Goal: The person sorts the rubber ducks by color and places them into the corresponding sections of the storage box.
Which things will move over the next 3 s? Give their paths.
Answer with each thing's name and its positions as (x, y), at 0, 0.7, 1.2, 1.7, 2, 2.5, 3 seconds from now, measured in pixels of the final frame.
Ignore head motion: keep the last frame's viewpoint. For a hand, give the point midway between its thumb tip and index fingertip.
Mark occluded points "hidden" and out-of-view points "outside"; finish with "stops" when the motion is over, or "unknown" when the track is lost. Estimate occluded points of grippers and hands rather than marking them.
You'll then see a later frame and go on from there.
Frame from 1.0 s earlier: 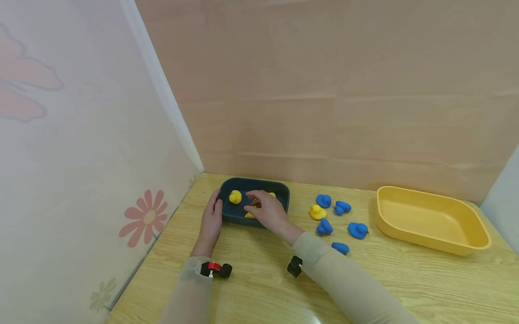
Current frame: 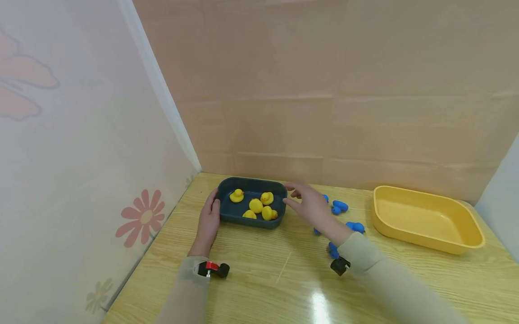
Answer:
yellow rubber duck: (314, 212) (314, 212) (312, 212) (313, 212) (312, 211) (302, 199) (275, 195)
right hand: (288, 195) (313, 201) (317, 207) (317, 210) (317, 209) (304, 200) (277, 196)

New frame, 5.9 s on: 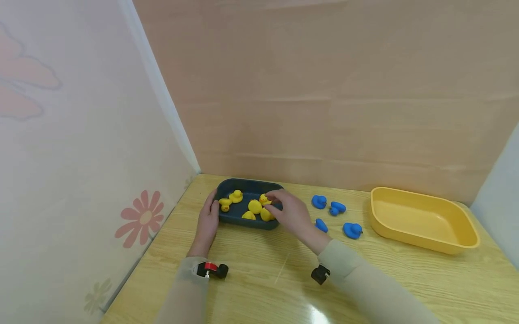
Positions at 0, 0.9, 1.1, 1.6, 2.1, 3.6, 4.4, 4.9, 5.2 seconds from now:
right hand: (268, 204) (301, 208) (310, 211) (339, 219) (363, 224) (438, 230) (468, 228) stops

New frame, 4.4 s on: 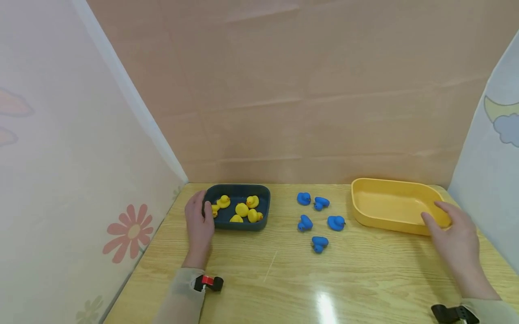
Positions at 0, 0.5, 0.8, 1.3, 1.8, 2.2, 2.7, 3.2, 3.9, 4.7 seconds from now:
yellow plastic tray: (400, 206) (400, 207) (397, 205) (388, 201) (387, 200) stops
blue rubber duck: (319, 243) (319, 243) (319, 243) (319, 243) (319, 243) (320, 243) (320, 244) (320, 240) (335, 207) (349, 197)
left hand: (209, 197) (245, 195) (276, 204) (317, 231) (328, 246) (329, 249) (329, 250) (327, 245) (341, 211) (355, 199)
right hand: (440, 209) (447, 209) (444, 209) (436, 204) (436, 203) (433, 204) (429, 204) stops

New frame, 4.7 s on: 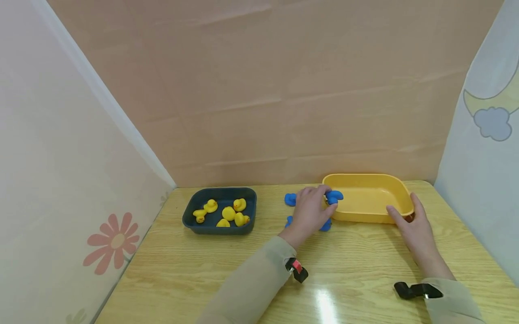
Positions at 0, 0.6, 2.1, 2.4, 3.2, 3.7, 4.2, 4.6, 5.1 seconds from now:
blue rubber duck: (334, 196) (337, 200) (336, 207) stops
blue rubber duck: (289, 221) (289, 221) (289, 221) (289, 221) (292, 224) (292, 223) (291, 222) (292, 220) (306, 213)
left hand: (340, 199) (343, 201) (295, 219) (294, 222) (294, 226) (295, 225) (294, 224) (295, 222) (309, 215)

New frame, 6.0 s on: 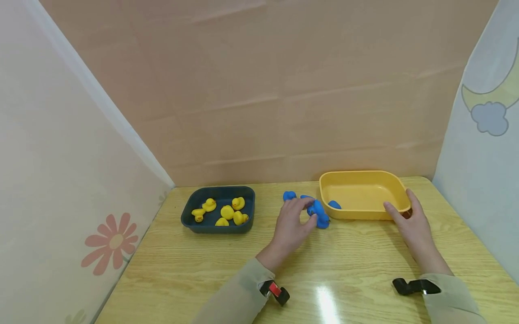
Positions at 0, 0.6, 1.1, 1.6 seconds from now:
blue rubber duck: (316, 208) (337, 196) (344, 195) (358, 202)
left hand: (321, 210) (343, 197) (351, 195) (347, 194)

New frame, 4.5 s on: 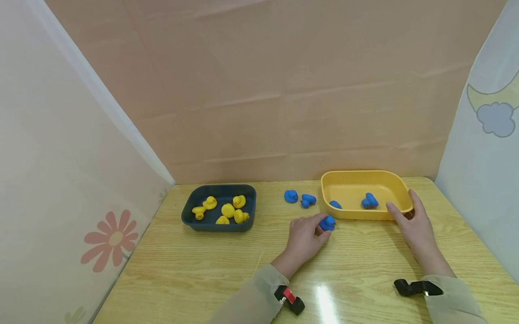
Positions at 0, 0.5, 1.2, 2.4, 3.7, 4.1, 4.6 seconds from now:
blue rubber duck: (328, 223) (332, 228) (333, 232) (327, 197) (339, 190) (340, 190) (362, 201)
left hand: (336, 226) (339, 231) (341, 233) (332, 200) (345, 191) (347, 191) (343, 190)

